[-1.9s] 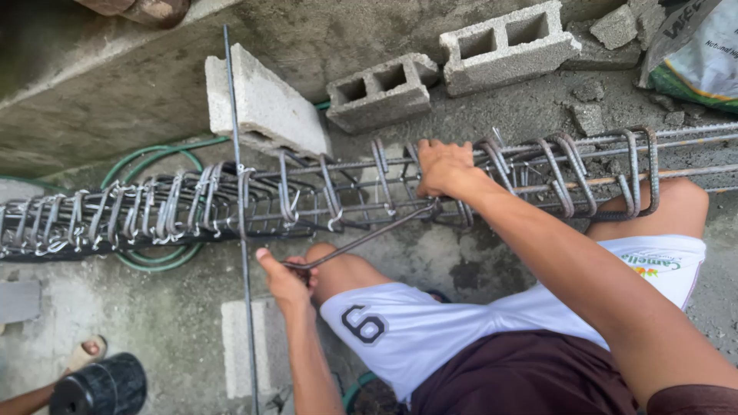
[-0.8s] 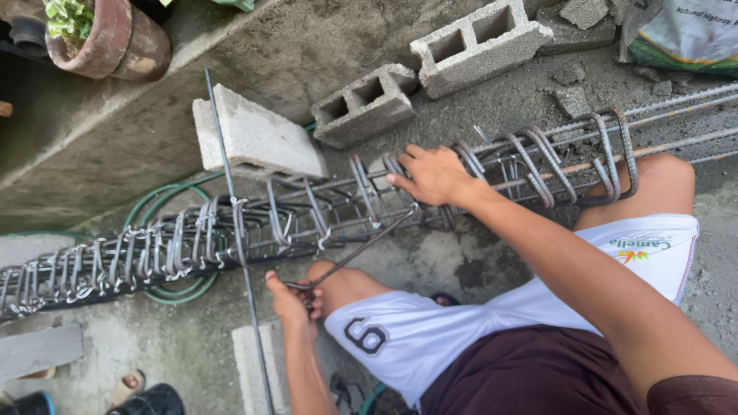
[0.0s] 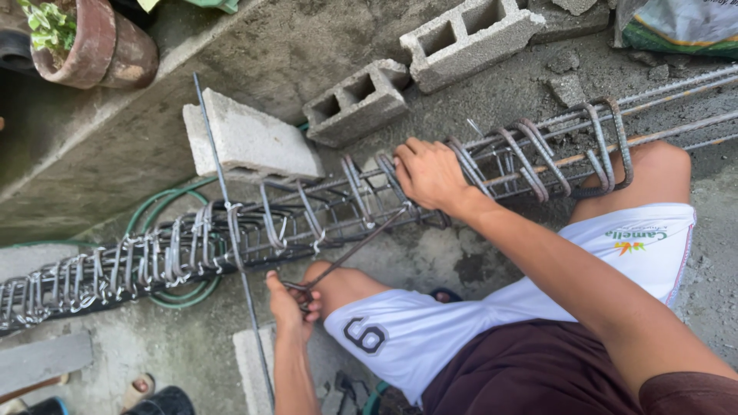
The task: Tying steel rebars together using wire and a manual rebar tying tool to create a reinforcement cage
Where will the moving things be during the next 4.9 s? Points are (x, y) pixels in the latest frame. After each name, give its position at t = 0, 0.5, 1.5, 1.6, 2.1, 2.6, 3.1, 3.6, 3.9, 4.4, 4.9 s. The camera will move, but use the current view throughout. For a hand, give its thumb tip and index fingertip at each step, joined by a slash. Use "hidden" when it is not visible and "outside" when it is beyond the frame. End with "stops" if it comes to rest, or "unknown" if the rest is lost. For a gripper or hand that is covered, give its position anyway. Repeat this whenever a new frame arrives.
steel rebar tying hook with loop handle: (347, 255) (344, 253) (340, 252) (340, 258) (356, 307) (479, 289) (497, 290) (503, 285) (501, 287) (524, 300) (526, 299)
piece of thin tie wire: hidden hidden hidden hidden hidden hidden hidden hidden (268, 331) (437, 268) (489, 292)
left hand: (266, 275)/(304, 284) (265, 269)/(297, 284) (302, 266)/(267, 266) (304, 271)/(267, 267) (302, 309)/(286, 300) (237, 292)/(232, 294) (230, 295)/(226, 296) (158, 324)/(154, 322) (285, 346)/(279, 349) (490, 310)/(465, 296) (494, 307)/(452, 257)
right hand: (399, 161)/(401, 155) (402, 223)/(398, 212) (399, 233)/(403, 225) (399, 238)/(402, 230) (414, 298)/(422, 289) (479, 275)/(504, 289) (507, 285)/(519, 289) (515, 282)/(537, 294) (509, 292)/(519, 280) (497, 297)/(498, 298) (492, 319)/(504, 296)

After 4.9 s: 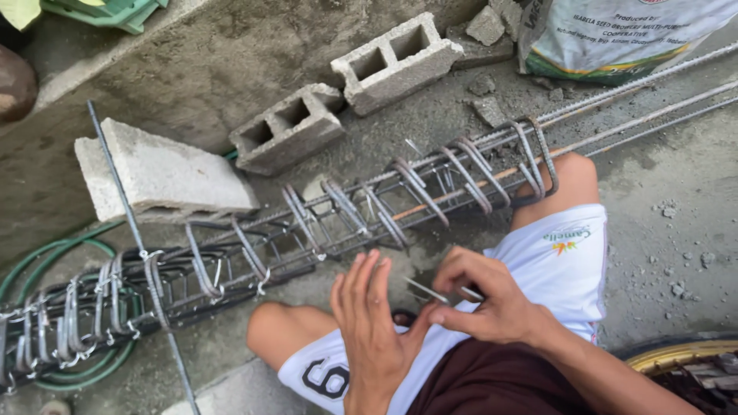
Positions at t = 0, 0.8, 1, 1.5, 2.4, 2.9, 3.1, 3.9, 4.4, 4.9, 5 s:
steel rebar tying hook with loop handle: (461, 290) (469, 270) (469, 274) (459, 274) (465, 261) (469, 259) (465, 262) (466, 259) (472, 246) (459, 276) (457, 276)
piece of thin tie wire: (427, 289) (457, 291) (455, 289) (449, 294) (441, 291) (451, 286) (445, 283) (453, 296) (440, 270) stops
left hand: (434, 304)/(388, 261) (446, 323)/(415, 274) (453, 329)/(413, 272) (469, 347)/(406, 265) (443, 352)/(427, 303) (484, 330)/(424, 284) (463, 316)/(431, 281) (434, 353)/(454, 343) (436, 319)/(440, 308) stops
right hand: (434, 316)/(441, 291) (469, 306)/(457, 274) (469, 296)/(463, 277) (462, 288)/(469, 265) (449, 271)/(441, 263) (447, 253)/(441, 241) (445, 256)/(448, 235) (444, 265)/(432, 273) (445, 244)/(429, 223) (450, 235)/(437, 223) (450, 236)/(438, 226)

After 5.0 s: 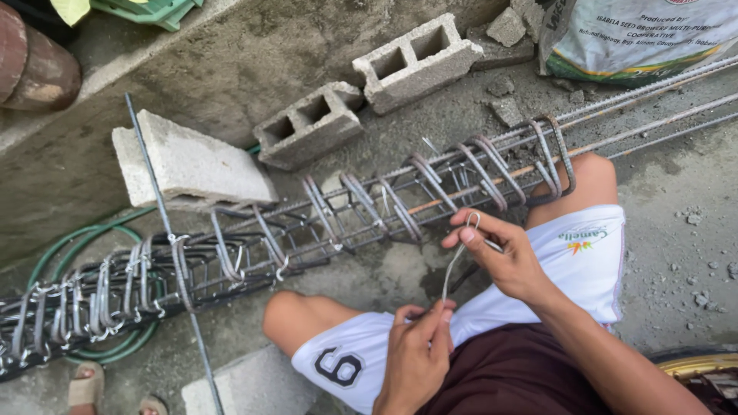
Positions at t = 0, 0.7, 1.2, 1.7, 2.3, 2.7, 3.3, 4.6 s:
steel rebar tying hook with loop handle: (470, 274) (462, 264) (416, 296) (369, 313) (369, 282) (331, 293) (276, 145) (289, 127)
piece of thin tie wire: (449, 269) (499, 265) (571, 248) hidden hidden hidden (535, 235) (526, 240)
long steel rebar cage: (269, 242) (269, 242) (269, 242) (269, 242) (269, 242) (269, 242) (269, 229) (275, 205)
left hand: (448, 320)/(456, 307) (437, 302)/(428, 271) (416, 302)/(413, 292) (354, 330)/(347, 328) (358, 302)/(348, 301) (316, 323)/(318, 329) (310, 205)/(290, 190) (306, 163)/(270, 150)
right hand: (465, 235)/(452, 224) (526, 211)/(513, 200) (623, 179)/(599, 173) (446, 218)/(447, 185) (447, 213)/(446, 191) (445, 209)/(445, 188) (445, 203)/(443, 191) (442, 220)/(448, 178)

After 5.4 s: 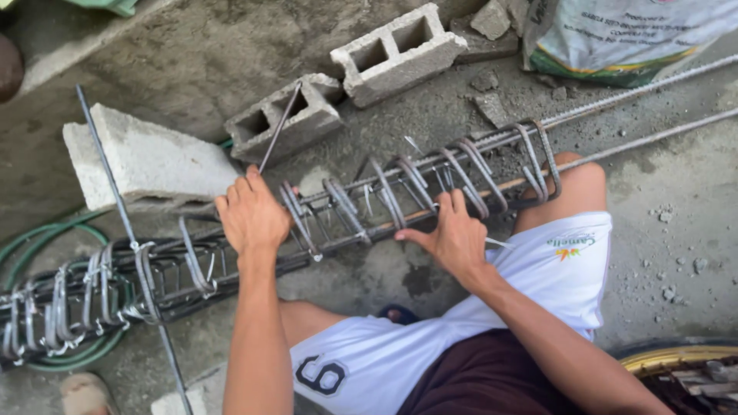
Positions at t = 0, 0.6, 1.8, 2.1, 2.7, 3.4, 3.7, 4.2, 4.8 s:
steel rebar tying hook with loop handle: (268, 152) (261, 159) (273, 172) (214, 179) (390, 287) (348, 280) (364, 256) (366, 249) (370, 253)
piece of thin tie wire: (496, 242) (492, 249) (439, 301) (446, 300) (419, 300) (376, 267) (385, 256) (389, 243) (388, 245)
long steel rebar cage: (254, 248) (246, 246) (244, 249) (235, 251) stops
left hand: (294, 190)/(251, 168) (273, 200)/(248, 170) (292, 217)/(258, 178) (246, 214)/(229, 221) (416, 329)/(420, 331) (378, 308)/(381, 314) (390, 283)/(390, 288) (390, 279)/(391, 284) (391, 287)/(394, 292)
right hand: (398, 238)/(437, 206) (400, 239)/(432, 206) (421, 237)/(451, 254) (435, 243)/(463, 254) (430, 248)/(448, 259) (429, 254)/(420, 239) (430, 241)/(418, 218) (428, 259)/(427, 291) (423, 234)/(406, 262)

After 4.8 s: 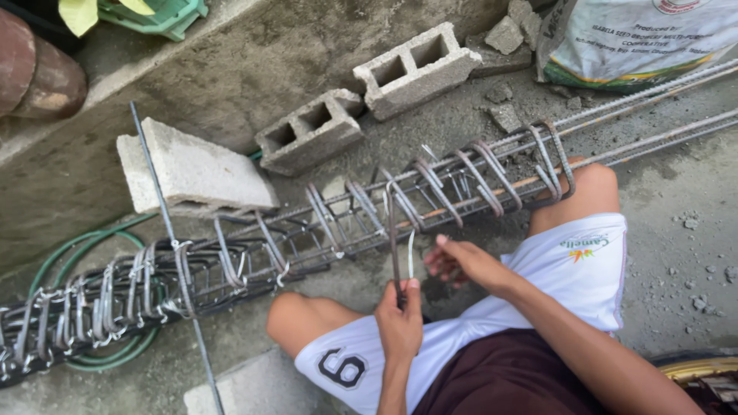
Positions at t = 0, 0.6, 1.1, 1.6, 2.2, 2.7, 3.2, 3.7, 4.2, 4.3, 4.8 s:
steel rebar tying hook with loop handle: (394, 254) (391, 270) (319, 287) (370, 281) (391, 287) (390, 274) stops
piece of thin tie wire: (411, 248) (415, 249) (420, 250) (418, 244) (414, 249) (411, 229) stops
left hand: (414, 287)/(417, 291) (400, 293)/(402, 310) (334, 297)/(346, 285) (388, 271)/(388, 274) (393, 273)/(383, 274) (341, 212)/(338, 199) (347, 146)/(349, 169) (346, 157)/(350, 176) (338, 153)/(341, 170) (336, 152)/(340, 169) (334, 152)/(338, 164)
right hand: (444, 237)/(428, 264) (416, 205)/(411, 240) (416, 210)/(412, 240) (427, 213)/(412, 246) (421, 268)/(417, 273) (464, 252)/(458, 241) (438, 214)/(442, 193) (437, 230)/(452, 210) (442, 232)/(454, 213) stops

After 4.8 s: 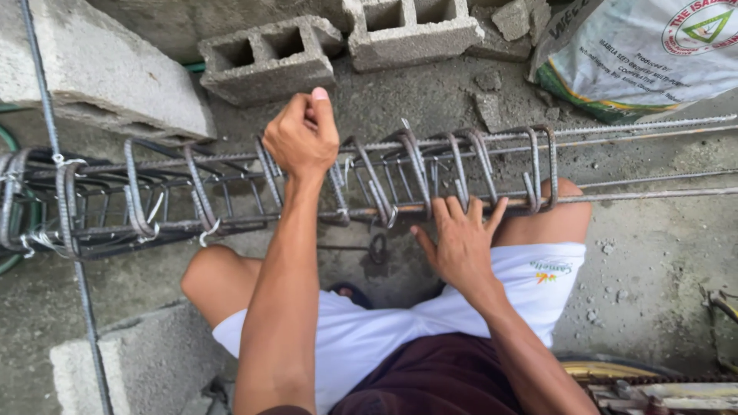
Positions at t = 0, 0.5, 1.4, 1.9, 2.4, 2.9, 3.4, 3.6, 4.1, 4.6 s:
steel rebar tying hook with loop handle: (344, 248) (344, 248) (344, 248) (344, 248) (344, 248) (344, 248) (330, 264) (340, 265) (350, 333) (319, 377)
long steel rebar cage: (201, 196) (202, 205) (191, 208) (198, 202) (195, 212) stops
left hand: (320, 94)/(319, 113) (327, 110)/(325, 125) (312, 106)/(313, 133) (317, 106)/(315, 135) (395, 288)/(383, 297) (363, 256)/(370, 268) (359, 256)/(367, 263) (350, 244)/(366, 254) (327, 305)/(328, 306) (295, 352)/(310, 345)
right hand: (418, 232)/(435, 214) (422, 217)/(435, 212) (419, 233)/(434, 211) (422, 225)/(434, 211) (422, 226)/(433, 215) (423, 219)/(435, 207) (425, 223)/(438, 213) (426, 223)/(439, 214) (419, 255)/(424, 244) (415, 209)/(391, 197)

